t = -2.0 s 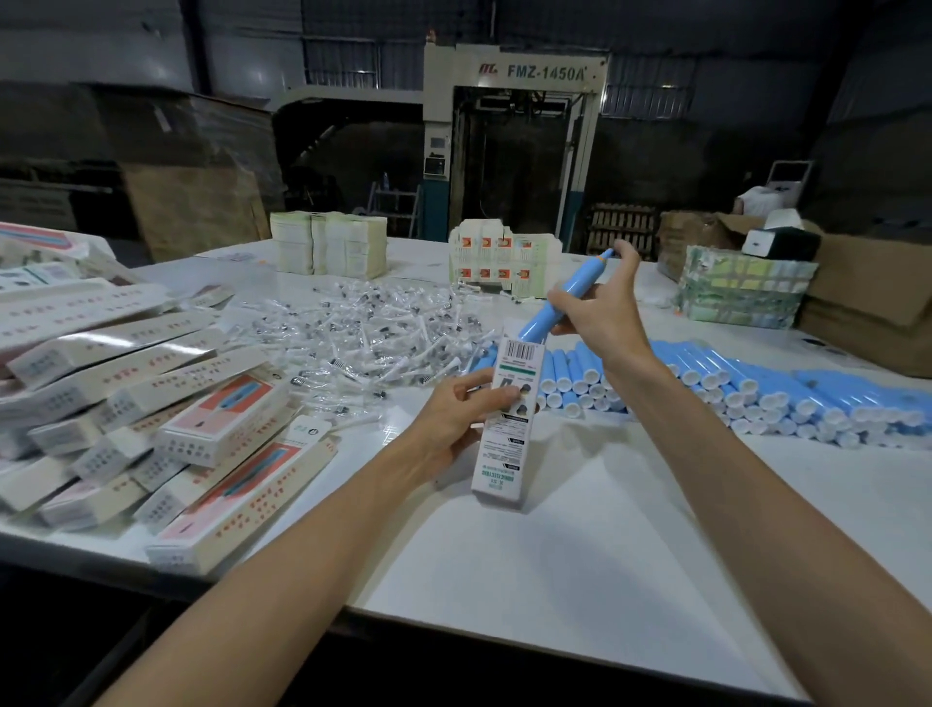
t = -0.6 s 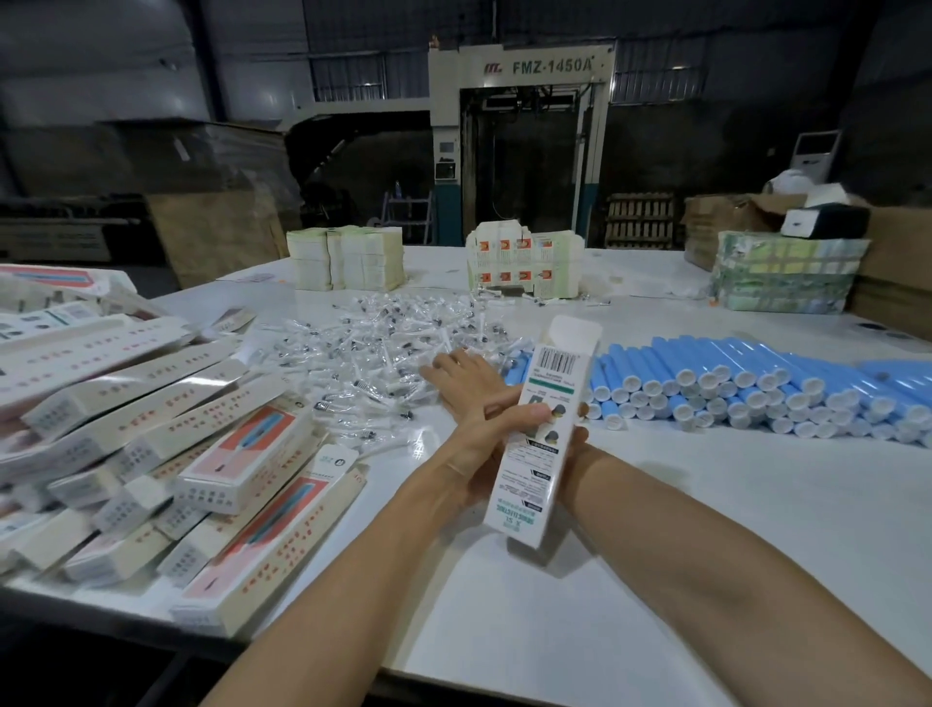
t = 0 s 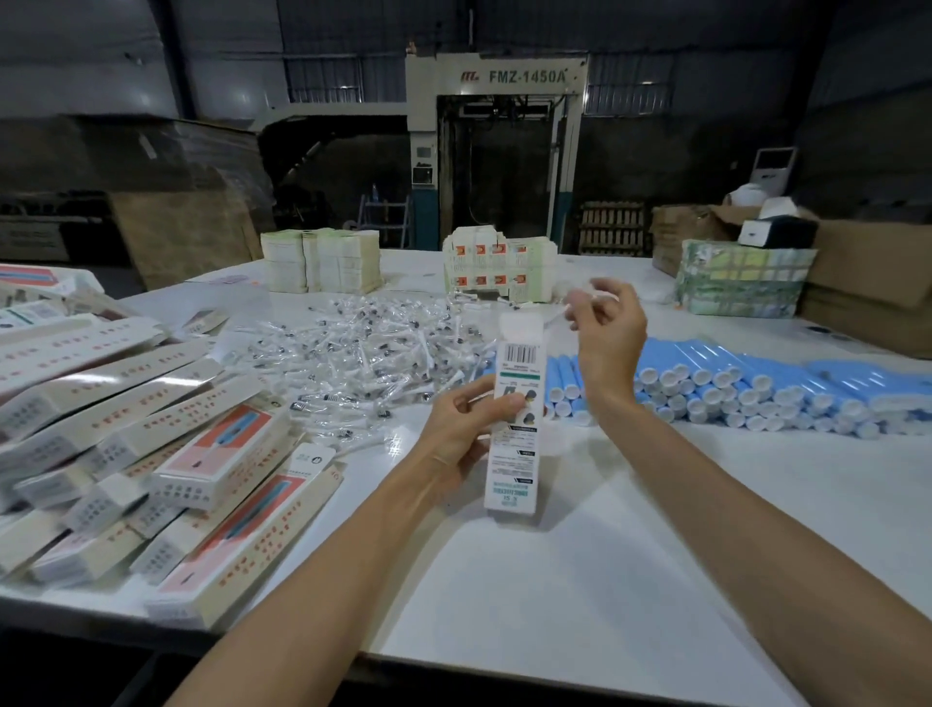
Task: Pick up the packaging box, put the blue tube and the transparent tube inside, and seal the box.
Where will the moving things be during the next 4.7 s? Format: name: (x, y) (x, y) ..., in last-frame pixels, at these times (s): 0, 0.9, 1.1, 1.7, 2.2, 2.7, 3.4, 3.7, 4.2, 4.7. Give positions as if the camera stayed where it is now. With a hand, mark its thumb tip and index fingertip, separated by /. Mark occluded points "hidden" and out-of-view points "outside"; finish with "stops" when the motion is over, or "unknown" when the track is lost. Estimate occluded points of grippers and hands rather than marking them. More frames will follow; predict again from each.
white printed packaging box: (515, 426) (525, 434) (523, 430) (551, 439) (557, 460) (555, 473) (556, 467) (552, 467) (553, 474) (555, 482)
transparent wrapped tube: (590, 303) (526, 324) hidden hidden hidden hidden hidden hidden hidden hidden
left hand: (524, 404)/(524, 381) (534, 406)/(530, 384) (529, 403)/(529, 382) (544, 404)/(520, 342) (553, 423)/(535, 364) (558, 430)/(544, 371) (562, 426)/(539, 365) (558, 427)/(536, 372) (561, 434)/(542, 364) (562, 436)/(545, 379)
right hand: (573, 287)/(581, 284) (525, 335)/(527, 349) (563, 341)/(557, 322) (545, 390)/(550, 346) (580, 366)/(565, 375) (579, 372)/(580, 369) (576, 356)/(573, 365) (566, 370)/(561, 374) (577, 381)/(577, 390) (568, 383)/(564, 389)

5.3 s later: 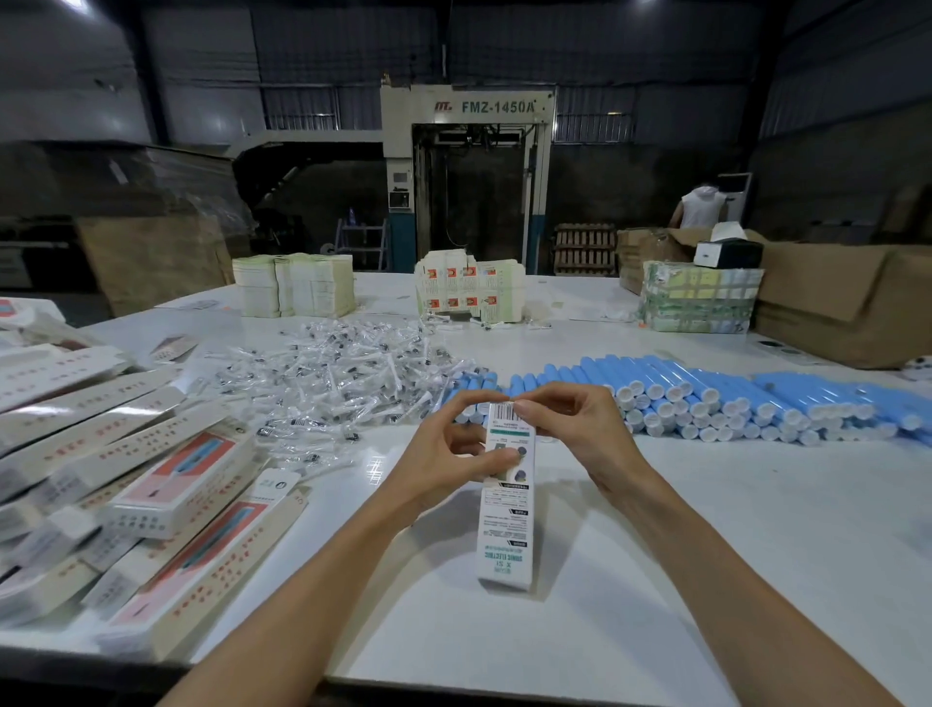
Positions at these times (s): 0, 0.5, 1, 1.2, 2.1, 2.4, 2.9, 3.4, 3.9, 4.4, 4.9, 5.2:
white printed packaging box: (508, 493) (503, 463) (536, 468) (610, 442) outside outside outside outside hidden hidden hidden hidden
white printed packaging box: (205, 563) (205, 563) (205, 563) (205, 563) (205, 563) (205, 563) (205, 563) (205, 563) (219, 561) (354, 469) (415, 435) (408, 434)
left hand: (519, 450)/(502, 396) (505, 432)/(480, 371) (497, 438)/(461, 374) (494, 459)/(498, 408) (492, 476)/(513, 478) (495, 478)/(515, 481) (479, 472)/(496, 466) (392, 465)/(387, 438) (289, 518)/(242, 496) (364, 392)/(349, 431) (401, 389)/(427, 404) (398, 390)/(427, 404)
right hand: (517, 404)/(514, 404) (517, 397)/(490, 402) (513, 411)/(505, 410) (583, 423)/(592, 403) outside outside (563, 391)/(575, 421) (488, 426)/(498, 457) (491, 428)/(492, 457) (490, 428)/(490, 456) (525, 381)/(529, 381) (512, 396)/(515, 385)

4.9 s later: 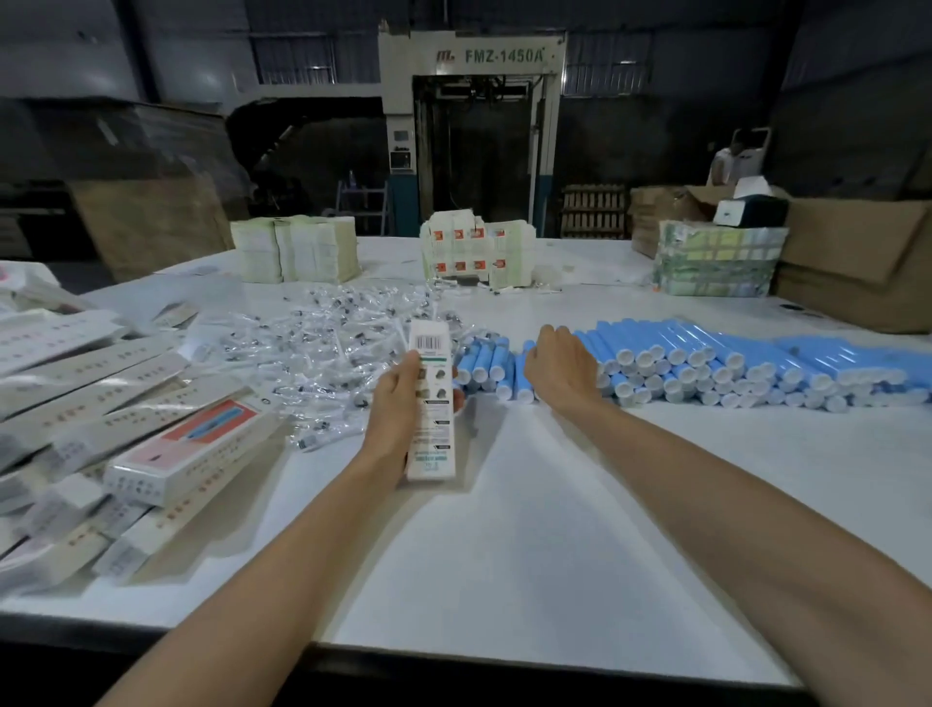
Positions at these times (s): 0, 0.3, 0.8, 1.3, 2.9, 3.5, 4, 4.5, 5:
white printed packaging box: (431, 402) (421, 401) (443, 409) (467, 423) hidden (459, 441) (469, 433) stops
blue tube: hidden hidden (540, 361) (539, 268) hidden hidden hidden hidden hidden
transparent wrapped tube: hidden hidden hidden hidden hidden (429, 282) (515, 310) (488, 317) hidden
left hand: (414, 355)/(441, 370) (411, 356)/(440, 371) (444, 363)/(460, 369) (475, 377)/(484, 369) unknown
right hand: (542, 347)/(546, 347) (527, 362)/(529, 351) (536, 367)/(541, 335) (530, 274)/(528, 274) (335, 420)/(326, 426) (422, 282)/(416, 270) (526, 310)/(530, 297) (472, 327)/(482, 305) (477, 335)/(474, 343)

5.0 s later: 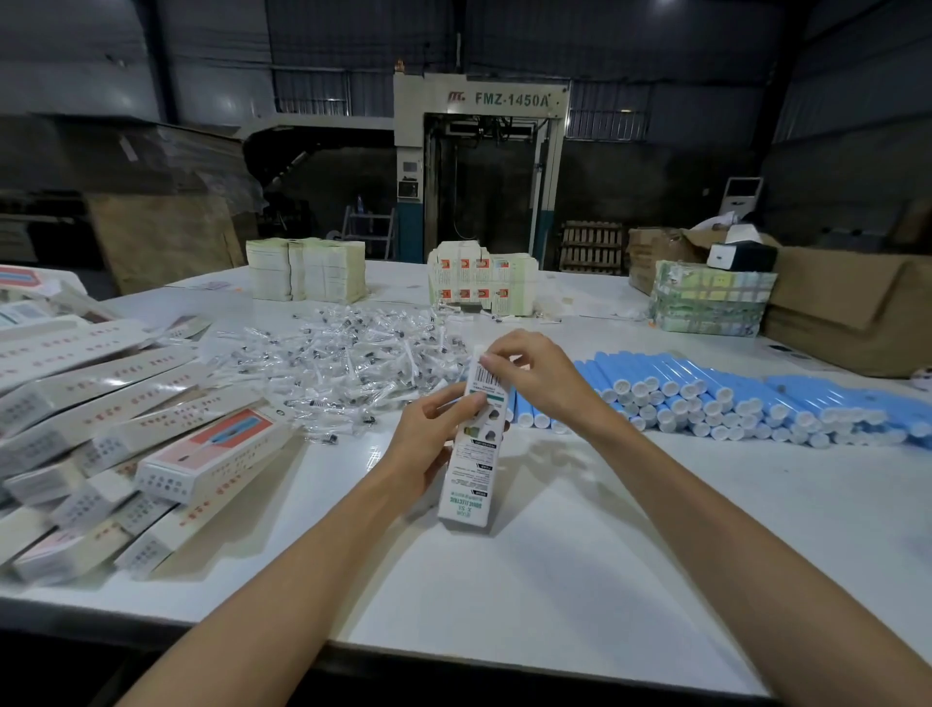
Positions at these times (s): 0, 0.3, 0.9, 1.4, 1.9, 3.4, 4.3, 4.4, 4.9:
white printed packaging box: (476, 440) (481, 434) (484, 453) (489, 465) (488, 464) (482, 463) (499, 437) (507, 438) (740, 443)
left hand: (484, 396)/(485, 387) (481, 393)/(473, 371) (482, 399)/(476, 369) (495, 405)/(494, 375) (497, 405)/(485, 376) (487, 406)/(480, 371) (480, 398)/(463, 374) (482, 401)/(470, 373) (494, 450)/(517, 431)
right hand: (484, 358)/(481, 365) (500, 380)/(507, 356) (506, 390)/(492, 384) (519, 377)/(513, 369) (522, 366)/(509, 377) (499, 392)/(491, 374) (506, 386)/(475, 398) (511, 390)/(483, 408) (719, 432)/(733, 444)

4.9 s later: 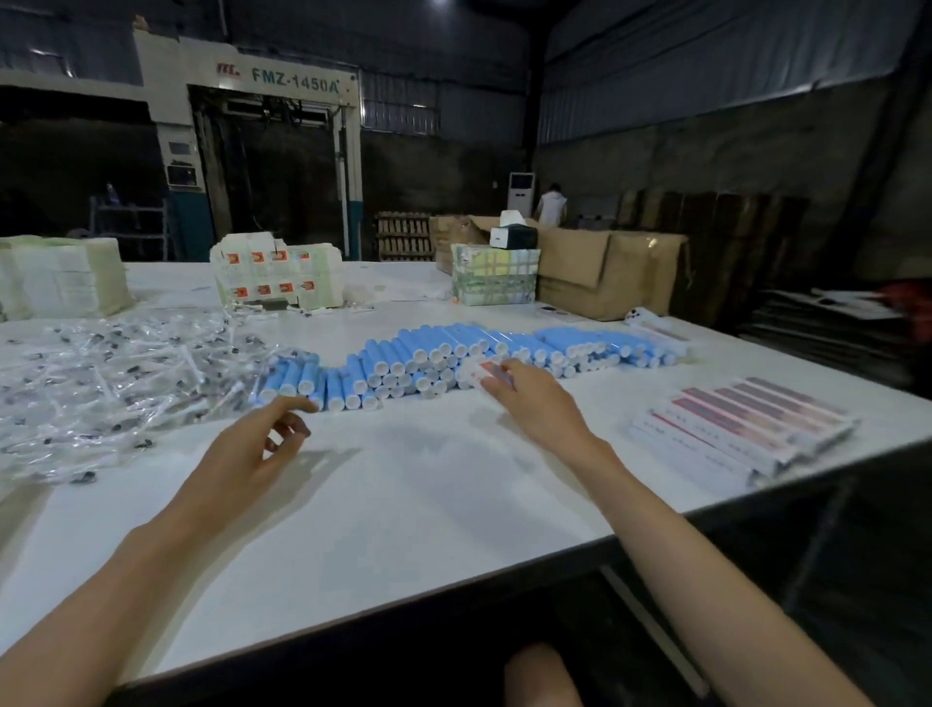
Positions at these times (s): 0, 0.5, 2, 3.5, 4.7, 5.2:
white printed packaging box: (502, 382) (656, 449) hidden hidden hidden hidden
white printed packaging box: hidden hidden outside (263, 404) (296, 419) (294, 421)
blue tube: hidden hidden hidden hidden (352, 260) (328, 299)
left hand: (297, 438)/(316, 413) (292, 444)/(318, 437) outside (243, 376)/(276, 382) (296, 383)/(303, 380) (300, 386)/(308, 383)
right hand: (486, 376)/(500, 384) (634, 434)/(650, 425) (302, 422)/(317, 443) (374, 345)/(379, 346) (357, 283)/(336, 276) (308, 319)/(339, 263)

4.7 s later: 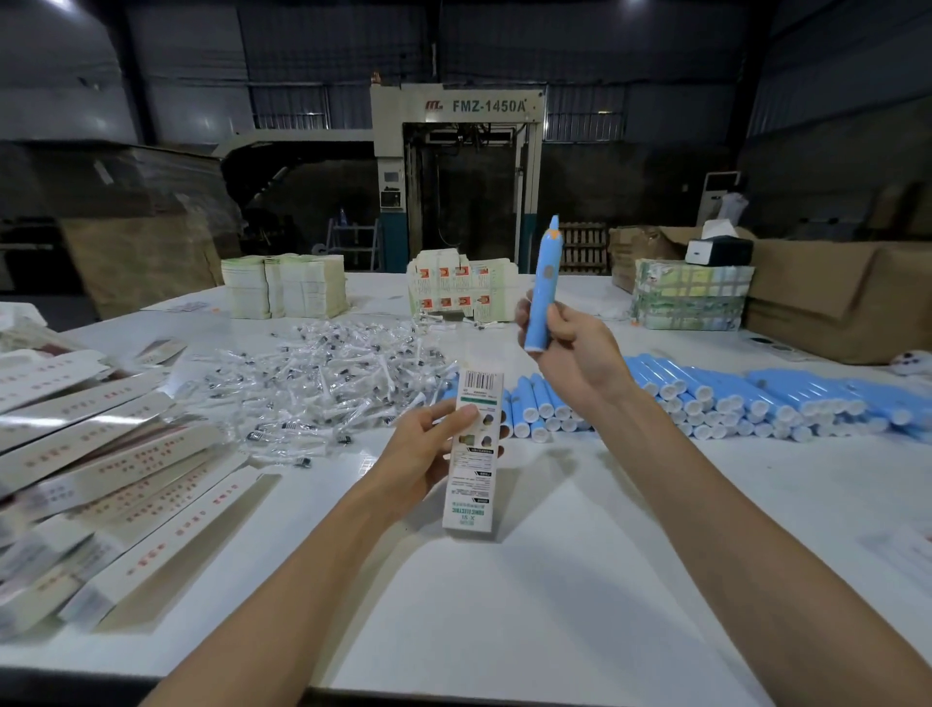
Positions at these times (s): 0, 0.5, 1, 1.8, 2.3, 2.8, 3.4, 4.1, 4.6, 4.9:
white printed packaging box: (473, 452) (471, 455) (478, 468) (443, 437) (352, 407) (366, 406) (441, 428) (461, 448) (462, 444) (469, 451)
blue tube: (543, 286) (514, 326) (489, 365) hidden hidden hidden hidden hidden hidden hidden
transparent wrapped tube: hidden hidden hidden hidden hidden hidden (518, 331) (471, 327) hidden hidden
left hand: (476, 412)/(480, 406) (479, 415)/(485, 411) (486, 426)/(495, 426) (444, 399)/(452, 402) (338, 376)/(358, 379) (355, 375)/(378, 373) (448, 400)/(450, 387) (469, 415)/(468, 398) (467, 414)/(464, 397) (475, 413)/(441, 363)
right hand: (546, 311)/(524, 302) (492, 345)/(528, 288) (506, 374)/(501, 338) (493, 358)/(482, 347) (380, 416)/(372, 400) (388, 399)/(374, 399) (519, 340)/(526, 292) (463, 340)/(465, 322) (492, 361)/(487, 335) (479, 397)/(484, 357)

